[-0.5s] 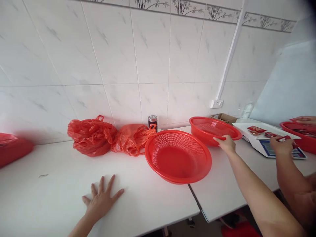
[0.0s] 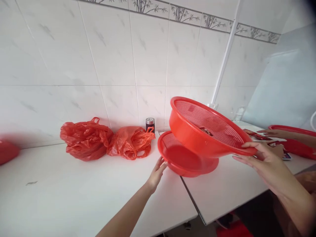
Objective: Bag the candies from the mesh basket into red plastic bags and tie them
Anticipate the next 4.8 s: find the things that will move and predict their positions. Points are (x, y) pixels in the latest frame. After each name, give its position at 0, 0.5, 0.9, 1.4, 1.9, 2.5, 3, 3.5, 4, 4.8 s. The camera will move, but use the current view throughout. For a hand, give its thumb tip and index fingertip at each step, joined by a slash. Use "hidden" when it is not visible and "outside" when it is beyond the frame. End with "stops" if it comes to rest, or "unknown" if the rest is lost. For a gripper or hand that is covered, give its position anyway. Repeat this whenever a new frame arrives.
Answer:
red mesh basket: (187, 159) (187, 144) stops
red mesh basket: (210, 128) (173, 197) (178, 174) (171, 158) stops
red plastic bag: hidden hidden (120, 130) (112, 198) (113, 222) (117, 230) (124, 205) (117, 207) (125, 210) (127, 229)
handful of wrapped candies: (206, 131) (191, 206) (183, 187) (175, 171) (175, 171) (175, 171) (175, 171) (175, 171) (175, 171) (181, 171)
right hand: (237, 155)/(241, 147) (246, 133)/(254, 122) (200, 197)/(203, 181) (138, 197)/(141, 187) (132, 227)/outside (140, 226)/outside (121, 214)/(117, 211) (138, 220)/(135, 203) (150, 229)/(131, 232) (175, 177)/(167, 156)

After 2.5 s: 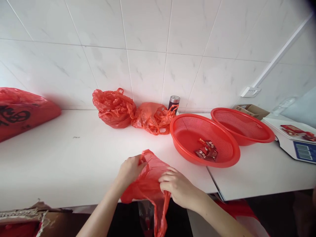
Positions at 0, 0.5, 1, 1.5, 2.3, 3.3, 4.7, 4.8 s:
red plastic bag: (149, 184) (158, 169) (151, 169) (154, 172) (161, 187) (166, 175) (162, 173) (162, 173)
handful of wrapped candies: (205, 152) (205, 152) (205, 152) (205, 152) (208, 153) (159, 162) (163, 172) (163, 172)
left hand: (146, 162)/(144, 161) (140, 158)/(141, 161) (124, 166)/(121, 153) (124, 161)/(131, 158) (134, 178)/(143, 165) (143, 169)/(144, 156) (126, 176)/(123, 161) (126, 176)/(123, 161)
right hand: (169, 187)/(167, 195) (156, 175)/(151, 172) (167, 182)/(162, 169) (179, 191)/(161, 188) (201, 156)/(192, 136) (160, 172)/(162, 167) (202, 152)/(198, 142) (201, 153)/(199, 148)

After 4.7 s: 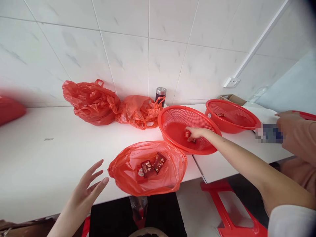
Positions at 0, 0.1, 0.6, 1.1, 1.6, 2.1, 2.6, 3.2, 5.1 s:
red plastic bag: (148, 169) (148, 169) (148, 169) (148, 169) (148, 169) (150, 169) (148, 173) (141, 171) (130, 169)
few small wrapped candies: (190, 136) (190, 138) (187, 142) (188, 145) (186, 144) (177, 132) (149, 165) (149, 165) hidden
left hand: (107, 177)/(104, 161) (107, 177)/(104, 162) (110, 178)/(108, 164) (109, 176)/(109, 166) (109, 178)/(109, 167) (112, 179)/(114, 171) (112, 179)/(114, 182) (98, 179)/(99, 185) (103, 185)/(107, 159)
right hand: (188, 143)/(185, 134) (187, 144)/(186, 139) (183, 144)/(180, 138) (185, 150)/(181, 146) (181, 150)/(178, 144) (168, 135)/(167, 130) (139, 158)/(139, 157) (158, 162)/(154, 156) (146, 164)/(144, 149)

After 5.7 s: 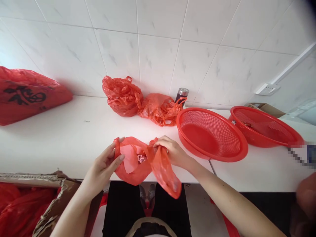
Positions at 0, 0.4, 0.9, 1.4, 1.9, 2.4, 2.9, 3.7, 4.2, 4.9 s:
red plastic bag: (144, 163) (145, 160) (151, 141) (146, 153) (146, 155) (145, 147) (153, 152) (141, 151) (145, 148) (147, 146)
left hand: (124, 155)/(122, 139) (125, 162)/(128, 146) (110, 102)/(116, 103) unknown
right hand: (162, 148)/(156, 146) (170, 159)/(165, 149) (203, 97)/(194, 98) (159, 114)/(164, 113) (167, 119)/(166, 118) (162, 128)/(161, 124) (158, 122)/(151, 123) (154, 136)/(157, 138) (158, 135)/(161, 137) (160, 136)/(159, 136)

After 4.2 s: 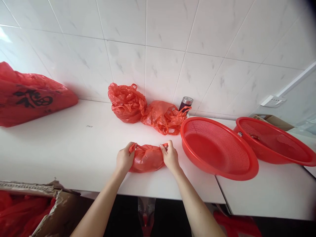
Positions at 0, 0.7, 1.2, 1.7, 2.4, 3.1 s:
red plastic bag: (147, 158) (149, 155) (148, 154) (147, 157) (144, 158) (123, 147)
left hand: (134, 146)/(137, 147) (138, 143)/(137, 145) (132, 143)/(132, 144) (131, 138)/(128, 134) (149, 137)/(149, 141) (130, 133)/(126, 135)
right hand: (161, 145)/(164, 147) (163, 145)/(162, 145) (168, 143)/(167, 142) (167, 142)/(168, 146) (155, 149)/(152, 142) (164, 144)/(162, 142)

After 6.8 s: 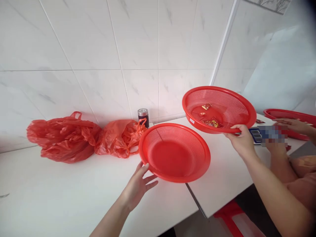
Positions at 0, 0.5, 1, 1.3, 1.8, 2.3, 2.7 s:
red mesh basket: (219, 111) (174, 178) (176, 175) (171, 153) stops
red mesh basket: (174, 153) (203, 132) stops
red plastic bag: hidden hidden (129, 125) (117, 136) (124, 150) (134, 199) (141, 203)
right hand: (222, 132)/(231, 129) (215, 186)/(219, 176) (199, 199)/(202, 188) (183, 191)/(191, 174) (119, 181)/(120, 170) (150, 229)/(142, 235) (162, 224)/(149, 214)

